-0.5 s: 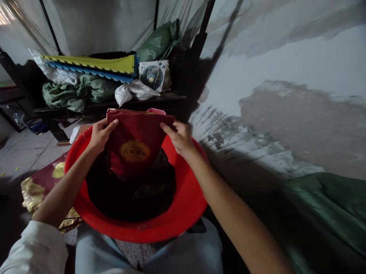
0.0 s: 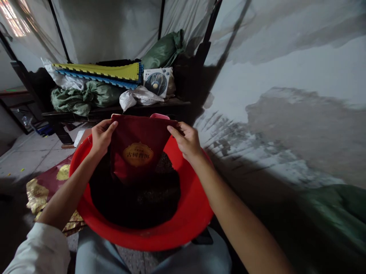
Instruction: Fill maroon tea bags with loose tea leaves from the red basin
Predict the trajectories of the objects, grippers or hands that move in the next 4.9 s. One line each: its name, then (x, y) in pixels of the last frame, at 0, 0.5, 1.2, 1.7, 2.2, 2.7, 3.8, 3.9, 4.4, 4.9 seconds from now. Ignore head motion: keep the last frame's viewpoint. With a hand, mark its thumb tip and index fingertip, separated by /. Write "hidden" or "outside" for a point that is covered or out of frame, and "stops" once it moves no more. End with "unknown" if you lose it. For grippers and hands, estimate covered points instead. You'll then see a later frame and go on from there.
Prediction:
maroon tea bag with gold label: (139, 148) (137, 151) (132, 161) (131, 164) (132, 165) (133, 164) (132, 162) stops
left hand: (119, 122)/(117, 123) (118, 125)/(115, 116) (141, 143)/(142, 140) (142, 142)/(140, 142) (142, 142)/(141, 142) (138, 141)/(137, 141) (128, 137)/(128, 136) (127, 136)/(127, 135) (121, 135)/(124, 134) (117, 134)/(120, 133)
right hand: (167, 128)/(167, 126) (162, 130)/(163, 129) (148, 143)/(146, 142) (147, 143)/(147, 143) (147, 143)/(146, 143) (147, 141)/(146, 141) (149, 139)/(148, 140) (150, 139)/(148, 139) stops

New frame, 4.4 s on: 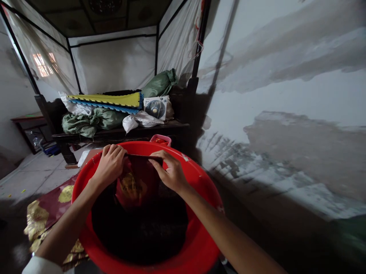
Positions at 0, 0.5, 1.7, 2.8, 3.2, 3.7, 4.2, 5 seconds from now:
maroon tea bag with gold label: (134, 182) (136, 182) (137, 179) (139, 180) (141, 183) (141, 185) (144, 186) (144, 186)
left hand: (124, 156)/(127, 155) (121, 155)/(123, 155) (116, 152)/(116, 153) (114, 155)/(115, 155) (115, 157)/(116, 156) (123, 161)/(122, 160) (144, 159)/(148, 162) (142, 158)/(141, 157)
right hand: (151, 160)/(149, 160) (152, 159)/(150, 159) (156, 155)/(155, 155) (157, 154)/(157, 153) (157, 157)/(159, 156) (159, 164)/(161, 159) unknown

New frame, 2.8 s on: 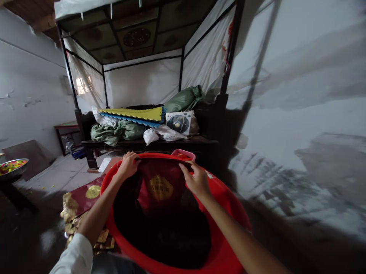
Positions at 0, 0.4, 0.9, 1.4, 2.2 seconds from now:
maroon tea bag with gold label: (161, 187) (162, 190) (162, 192) (166, 193) (165, 193)
left hand: (139, 161)/(140, 161) (140, 163)/(140, 163) (146, 167)/(146, 166) (167, 168)/(171, 172) (166, 167)/(164, 166)
right hand: (180, 165)/(180, 164) (181, 168)/(183, 167) (182, 174)/(185, 171) unknown

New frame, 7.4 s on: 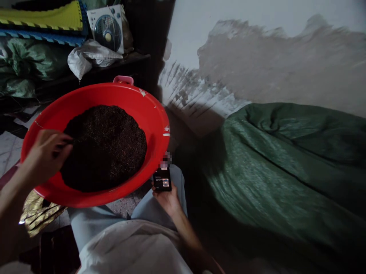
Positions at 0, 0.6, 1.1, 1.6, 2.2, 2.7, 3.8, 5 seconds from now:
left hand: (73, 145)/(77, 138) (111, 171)/(118, 160) (107, 167)/(114, 162) (105, 166)/(111, 166) (103, 165)/(109, 166) (105, 165)/(110, 166) (106, 164)/(109, 166) (108, 171)/(115, 165)

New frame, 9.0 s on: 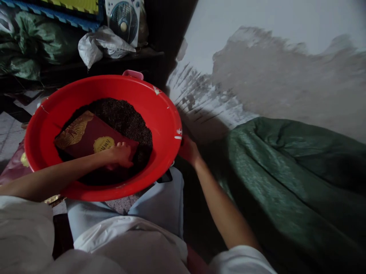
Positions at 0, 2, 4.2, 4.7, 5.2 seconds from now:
maroon tea bag with gold label: (96, 139) (95, 129) hidden hidden hidden
left hand: (133, 166)/(129, 150) (124, 137)/(121, 138) unknown
right hand: (174, 141)/(175, 141) (133, 151)/(130, 145) (179, 156)/(171, 151) (189, 131)/(179, 127) (153, 135)/(152, 131)

